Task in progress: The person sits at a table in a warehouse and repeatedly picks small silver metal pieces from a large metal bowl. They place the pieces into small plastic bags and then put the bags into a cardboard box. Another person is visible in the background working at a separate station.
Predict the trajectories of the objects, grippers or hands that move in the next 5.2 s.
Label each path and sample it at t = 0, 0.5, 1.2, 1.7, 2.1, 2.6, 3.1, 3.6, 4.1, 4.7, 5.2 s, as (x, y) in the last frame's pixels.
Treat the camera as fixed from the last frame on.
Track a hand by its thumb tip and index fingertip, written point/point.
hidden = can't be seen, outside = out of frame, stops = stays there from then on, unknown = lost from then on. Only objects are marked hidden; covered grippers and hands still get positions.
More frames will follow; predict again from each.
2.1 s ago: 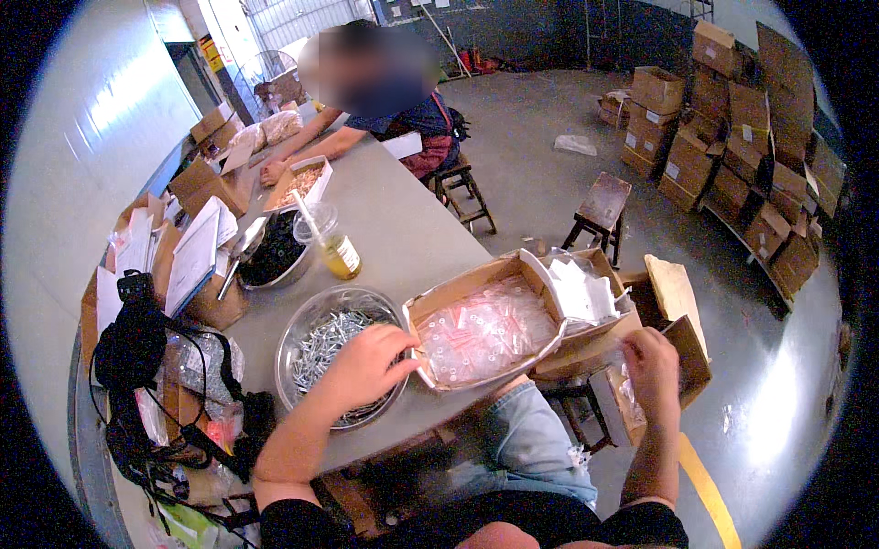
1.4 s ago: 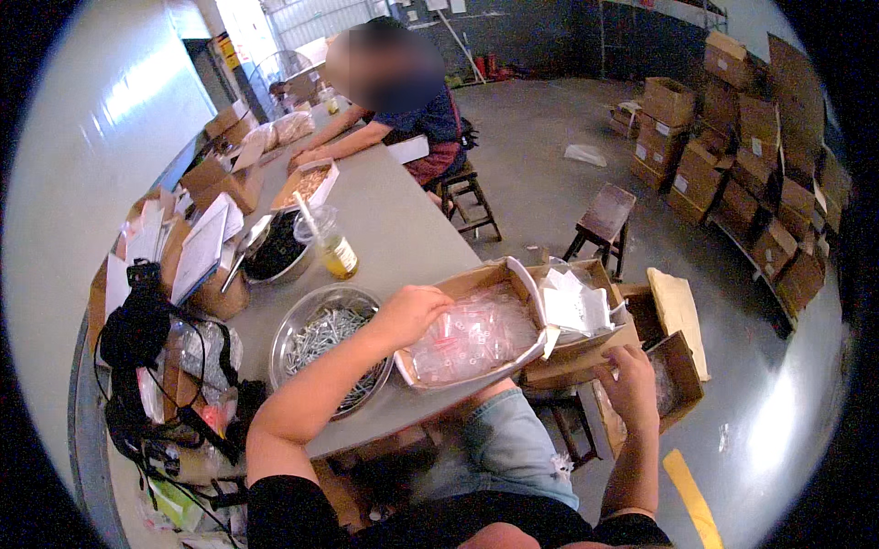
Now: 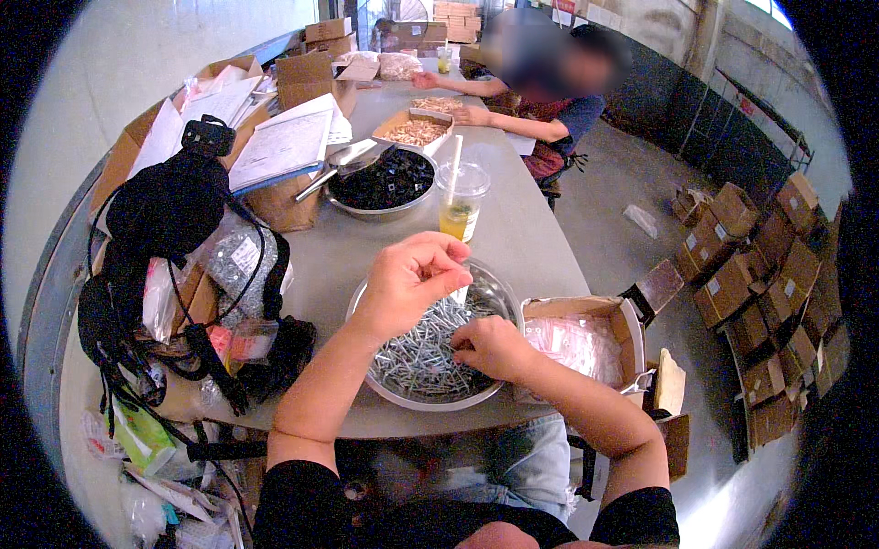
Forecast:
small clear zip bag: (460, 284) (459, 280) (453, 293) (464, 298) (462, 304) (464, 306) (470, 303) (467, 307) (468, 304) (497, 330) (650, 434)
pinch of silver screws: hidden (460, 340) (461, 320) (481, 298) (467, 304) (462, 305) (465, 301) hidden hidden hidden hidden
left hand: (469, 277)/(457, 277) (476, 281)/(464, 271) (468, 293)/(452, 283) (467, 310)/(450, 289) (482, 332)/(490, 312) (482, 332)/(493, 310) (485, 322)/(493, 304) (485, 327)/(494, 310) (466, 271)/(486, 302) (491, 324)/(486, 318) (527, 374)/(525, 362)
right hand: (457, 358)/(456, 349) (455, 346)/(458, 342) (466, 332)/(461, 320) (488, 303)/(489, 292) (475, 308)/(473, 297) (471, 302)/(467, 289) (486, 298)/(483, 283) (474, 301)/(468, 287) (469, 316)/(472, 299) (498, 333)/(506, 327) (648, 430)/(656, 427)

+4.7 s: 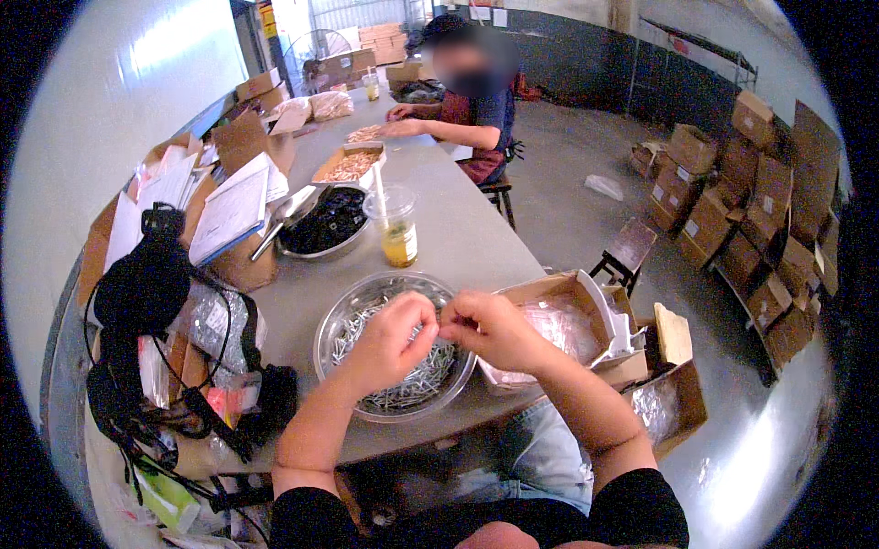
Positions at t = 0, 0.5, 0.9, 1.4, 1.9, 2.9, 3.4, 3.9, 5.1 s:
small clear zip bag: (441, 334) (646, 394) hidden hidden hidden hidden hidden hidden hidden
small clear zip bag: hidden hidden hidden (507, 309) (500, 316) (342, 273) (389, 298) (427, 322) (430, 310)
pinch of silver screws: hidden hidden hidden hidden hidden hidden (445, 324) (427, 312) (430, 317)
left hand: (433, 329)/(426, 325) (490, 367)/(486, 357) (506, 330)/(497, 303) (503, 307)/(502, 304) (483, 309)/(496, 303) (333, 262)/(335, 250) (392, 298)/(386, 298) (444, 345)/(447, 324) (421, 303)/(436, 293)
right hand: (443, 336)/(450, 329) (644, 390)/(651, 385) (658, 391)/(664, 392) (639, 389)/(644, 387) (590, 366)/(596, 361) (434, 372)/(422, 361) (449, 333)/(442, 324) (444, 313)/(434, 306) (441, 321)/(439, 311)

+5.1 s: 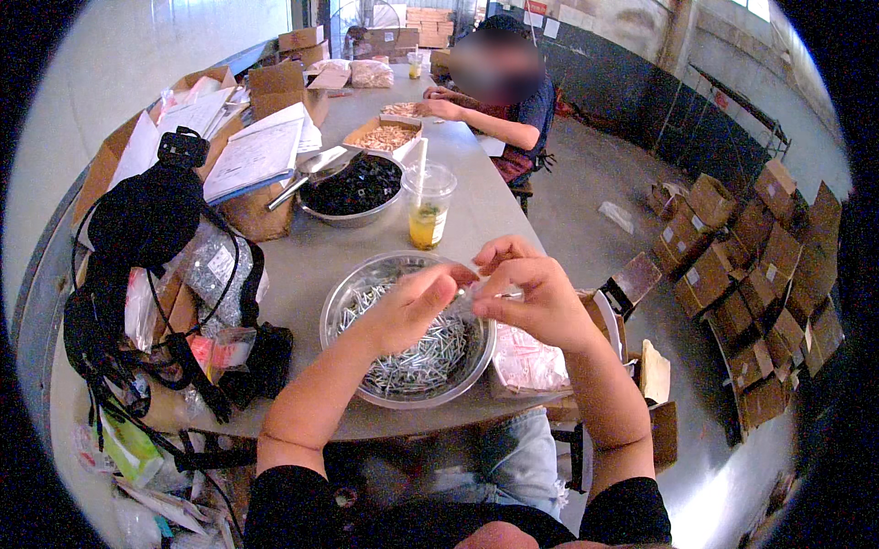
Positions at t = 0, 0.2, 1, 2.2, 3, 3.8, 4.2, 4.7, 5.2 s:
shallow cardboard box of empty zip bags: (549, 350) (549, 350) (549, 350) (554, 337) (541, 449) (523, 458) stops
large steel bowl of silver screws: (408, 329) (408, 329) (408, 329) (408, 329) (503, 356) stops
small clear zip bag: (467, 299) (476, 303) (650, 411) hidden hidden hidden hidden hidden hidden
small clear zip bag: hidden hidden hidden hidden hidden hidden (544, 480) (530, 465) (536, 464)
left hand: (463, 290)/(470, 283) (469, 304)/(469, 282) (478, 332)/(472, 315) (490, 383)/(488, 349) (537, 421)/(544, 409) (538, 485)/(539, 479) (540, 479)/(535, 474) (526, 463)/(534, 450) (527, 465)/(524, 460)
right hand: (477, 313)/(477, 302) (486, 308)/(489, 300) (650, 400)/(657, 391) (611, 351)/(617, 339) (588, 461)/(593, 444) (565, 477)/(585, 447) (571, 474)/(590, 444) (549, 400)/(547, 373) (516, 388)/(516, 380)

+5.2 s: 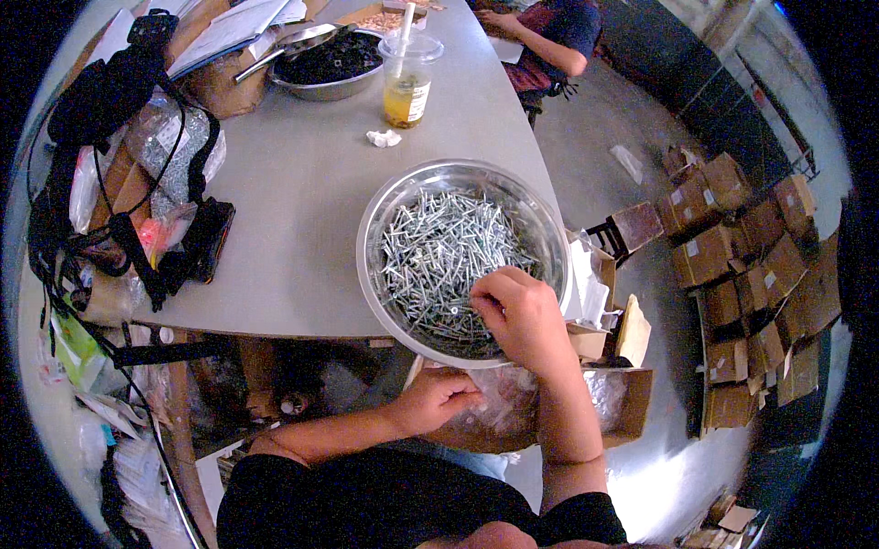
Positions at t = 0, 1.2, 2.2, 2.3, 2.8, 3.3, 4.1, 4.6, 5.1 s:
small clear zip bag: (489, 405) (490, 416) (484, 416) (484, 413) (493, 418) (492, 418) (488, 418) (512, 411) (509, 423)
pinch of silver screws: (475, 299) (505, 404) (492, 415) (490, 415) (498, 420) hidden hidden hidden hidden
left hand: (478, 403)/(476, 396) (498, 429)/(491, 413) (483, 424)/(483, 399) (485, 424)/(485, 392) (490, 428)/(487, 406) (502, 443)/(496, 417) (502, 452)/(500, 414) (512, 429)/(516, 391) (506, 421)/(503, 413)
right hand: (478, 305)/(479, 295) (504, 415)/(509, 406) (491, 421)/(498, 409) (490, 422)/(497, 409) (508, 419)/(514, 406) (510, 429)/(506, 415) (496, 429)/(502, 417) (521, 423)/(529, 418) (512, 426)/(522, 418)

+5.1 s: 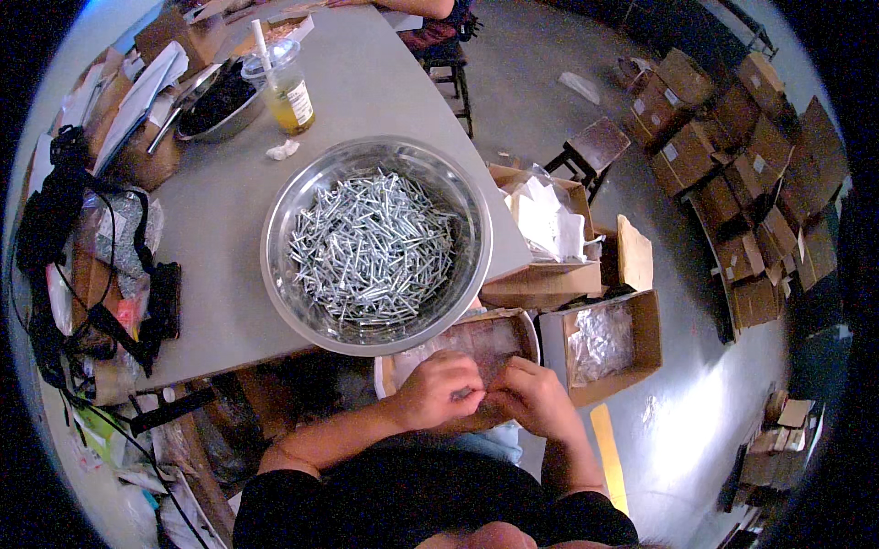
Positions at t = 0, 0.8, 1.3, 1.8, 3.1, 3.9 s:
small clear zip bag: hidden hidden (481, 388) (469, 385) (467, 389) (503, 386)
pinch of silver screws: hidden hidden (384, 294) (416, 273) hidden hidden
left hand: (482, 394)/(476, 386) (504, 400)/(508, 393) (466, 392)/(471, 381) (458, 382)/(460, 373) (483, 421)/(483, 393) (486, 378)/(481, 370)
right hand: (493, 396)/(500, 387) (484, 329)/(487, 308) (395, 303)/(386, 285) (417, 281)/(416, 267) (473, 405)/(467, 389) (524, 379)/(525, 373)

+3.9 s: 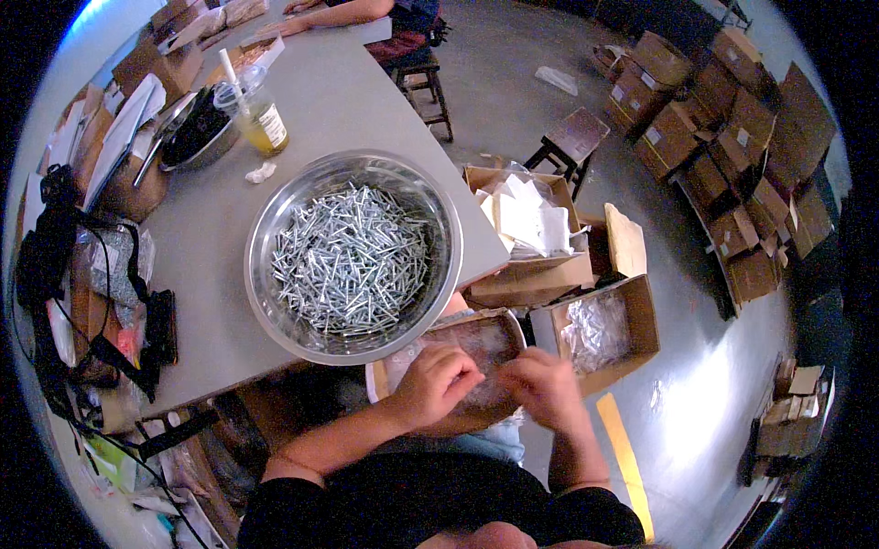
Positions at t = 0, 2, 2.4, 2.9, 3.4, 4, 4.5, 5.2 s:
left hand: (475, 379)/(469, 371) (476, 391)/(480, 385) (469, 391)/(457, 387) (459, 387)/(461, 381) (457, 391)/(458, 384) (465, 407)/(470, 382) (471, 399)/(486, 373) (479, 374)/(476, 366)

